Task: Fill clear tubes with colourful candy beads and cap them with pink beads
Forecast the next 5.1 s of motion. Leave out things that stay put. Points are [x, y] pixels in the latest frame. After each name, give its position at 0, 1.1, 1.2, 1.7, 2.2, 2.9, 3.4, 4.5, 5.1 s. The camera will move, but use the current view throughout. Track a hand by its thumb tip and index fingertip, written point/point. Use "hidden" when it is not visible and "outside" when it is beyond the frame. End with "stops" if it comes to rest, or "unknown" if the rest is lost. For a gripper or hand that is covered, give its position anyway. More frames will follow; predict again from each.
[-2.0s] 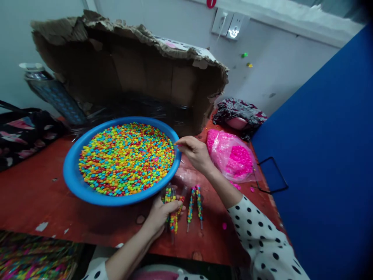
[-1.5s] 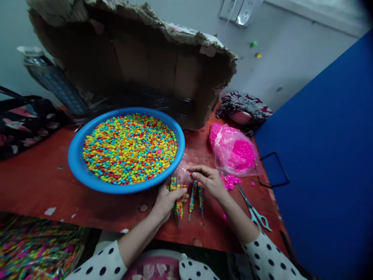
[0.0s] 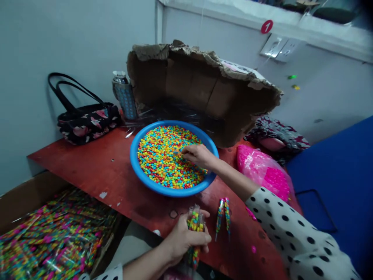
bunch of clear candy-filled tubes: [195, 230] [210, 213] [211, 213] [213, 207] [213, 206] [212, 205] [210, 204] [196, 215] [196, 216]
pink bead cap: hidden hidden hidden [230, 193] [226, 195] [226, 195] [222, 192] hidden hidden
left hand: [210, 240]/[208, 217] [223, 212]/[216, 206] [223, 212]/[216, 206] [225, 216]/[218, 207] [224, 219]/[220, 207] [225, 215]/[218, 203] [223, 211]/[216, 200] [206, 209]/[202, 204] [205, 209]/[201, 205]
right hand: [184, 157]/[181, 157] [221, 206]/[222, 205] [223, 204]/[223, 205] [234, 196]/[231, 191] [234, 197]/[228, 195] [230, 202]/[227, 193] [225, 194]/[223, 189] [191, 153]/[186, 155] [182, 152]/[178, 153]

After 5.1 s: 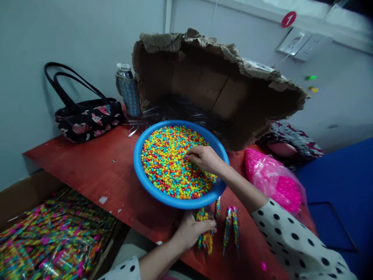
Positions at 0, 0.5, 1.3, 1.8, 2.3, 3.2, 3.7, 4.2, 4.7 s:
bunch of clear candy-filled tubes: [205, 229] [205, 228] [214, 227] [222, 279] [222, 247] [223, 230] [221, 227] [207, 217] [204, 209]
clear tube of candy beads: hidden hidden hidden hidden hidden hidden hidden [205, 222] [212, 203]
pink bead cap: hidden hidden hidden hidden hidden [257, 233] [249, 228] [230, 210] [233, 207]
left hand: [216, 222]/[210, 216] [216, 221]/[209, 213] [229, 225]/[219, 211] outside/[232, 256] [242, 269]/[229, 247] [237, 247]/[226, 224] [235, 243]/[225, 221] [219, 224]/[209, 210] [217, 220]/[206, 204]
right hand: [190, 156]/[186, 157] [190, 156]/[191, 161] [243, 185]/[237, 181] [259, 218]/[252, 213] [255, 237]/[247, 231] [247, 234]/[247, 226] [241, 235]/[240, 222] [248, 224]/[247, 209] [220, 249]/[214, 246]

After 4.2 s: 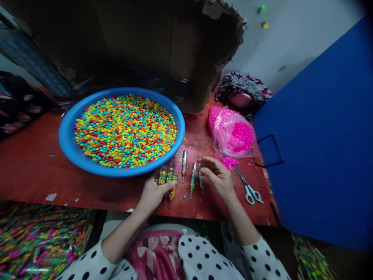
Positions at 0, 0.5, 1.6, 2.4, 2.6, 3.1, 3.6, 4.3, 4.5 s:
bunch of clear candy-filled tubes: [167, 178] [164, 173] [178, 176] [181, 179] [181, 179] [179, 177] [175, 180] [169, 183] [167, 183]
clear tube of candy beads: [174, 183] [178, 166] stops
clear tube of candy beads: hidden hidden hidden hidden hidden hidden hidden [167, 144] [169, 135]
pink bead cap: hidden hidden [214, 163] [195, 166] [194, 167] [191, 168] [188, 163] [185, 165] [185, 165]
left hand: [177, 180]/[170, 171] [175, 177]/[168, 168] [189, 180]/[184, 175] [190, 182]/[186, 176] [189, 182]/[185, 177] [189, 179]/[184, 176] [187, 175]/[186, 167] [184, 181]/[183, 173] [182, 181]/[181, 174]
right hand: [201, 171]/[200, 160] [183, 197]/[180, 197] [220, 163]/[216, 161] [198, 165]/[194, 164] [197, 167]/[192, 165] [193, 171]/[191, 166] [195, 171]/[194, 164] [186, 145]/[175, 140] [186, 141]/[173, 134]

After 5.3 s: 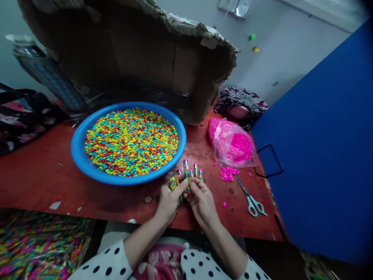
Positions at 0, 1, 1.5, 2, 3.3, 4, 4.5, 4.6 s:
bunch of clear candy-filled tubes: [174, 185] [180, 187] [178, 188] [178, 182] [186, 188] [185, 189] [176, 184] [180, 184]
clear tube of candy beads: hidden hidden hidden hidden hidden [192, 187] [192, 175] [191, 175]
pink bead cap: hidden [203, 171] [195, 174] hidden hidden hidden hidden hidden
pink bead cap: hidden hidden hidden hidden [197, 177] [197, 180] [198, 165] [197, 165]
left hand: [188, 181]/[187, 175] [194, 186]/[190, 184] [193, 186]/[190, 184] [193, 181]/[188, 179] [200, 190]/[196, 187] [199, 189]/[196, 187] [190, 184]/[188, 174] [194, 187]/[195, 180]
right hand: [191, 184]/[191, 181] [203, 172]/[201, 166] [199, 176]/[194, 173] [210, 179]/[208, 167] [200, 176]/[195, 175] [201, 184]/[197, 179] [220, 177]/[217, 175] [225, 179]/[222, 177]

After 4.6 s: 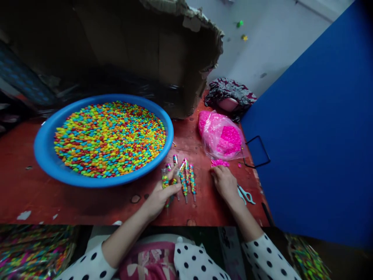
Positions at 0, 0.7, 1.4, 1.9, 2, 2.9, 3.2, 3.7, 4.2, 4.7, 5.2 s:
bunch of clear candy-filled tubes: [167, 182] [176, 185] [173, 186] [173, 191] [176, 191] [177, 178] [180, 180] stops
clear tube of candy beads: [179, 171] [180, 170] [179, 171] [181, 170] [182, 170] [171, 173] stops
left hand: [181, 184]/[183, 177] [189, 186]/[187, 182] [185, 186]/[185, 181] [190, 189]/[185, 191] [191, 187]/[188, 188] [178, 177]/[183, 172] [180, 183]/[184, 178] [180, 183]/[184, 177] [180, 184]/[183, 177] [179, 184]/[182, 177] [180, 183]/[184, 180]
right hand: [215, 173]/[212, 171] [191, 170]/[186, 169] [189, 176]/[185, 173] [190, 182]/[183, 174] [190, 183]/[185, 173] [200, 181]/[197, 177] [189, 176]/[191, 169] [189, 173]/[186, 170] [190, 171]/[187, 168] [188, 171]/[184, 168] [185, 179]/[181, 171]

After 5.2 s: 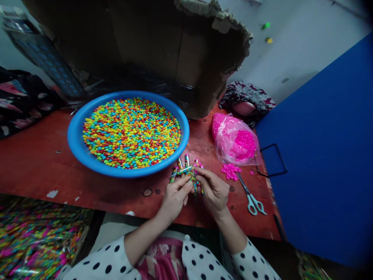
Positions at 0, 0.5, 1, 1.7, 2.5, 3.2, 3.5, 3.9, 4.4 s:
bunch of clear candy-filled tubes: [192, 179] [190, 179] [189, 180] [180, 173] [176, 170] [182, 172] [184, 175] [184, 175] [188, 175]
pink bead cap: hidden hidden hidden hidden hidden hidden hidden [195, 162] [197, 170]
left hand: [193, 182]/[196, 179] [190, 184]/[192, 179] [190, 183]/[193, 179] [180, 176]/[182, 174] [177, 174]/[179, 182] [180, 174]/[184, 173] [184, 178]/[185, 173] [183, 177]/[186, 176] [187, 181]/[188, 173]
right hand: [199, 179]/[196, 170] [195, 178]/[194, 170] [195, 181]/[194, 173] [193, 150]/[190, 149] [200, 127]/[199, 130] [195, 163]/[191, 159] [190, 171]/[188, 167] [196, 167]/[194, 162] [196, 175]/[198, 164]

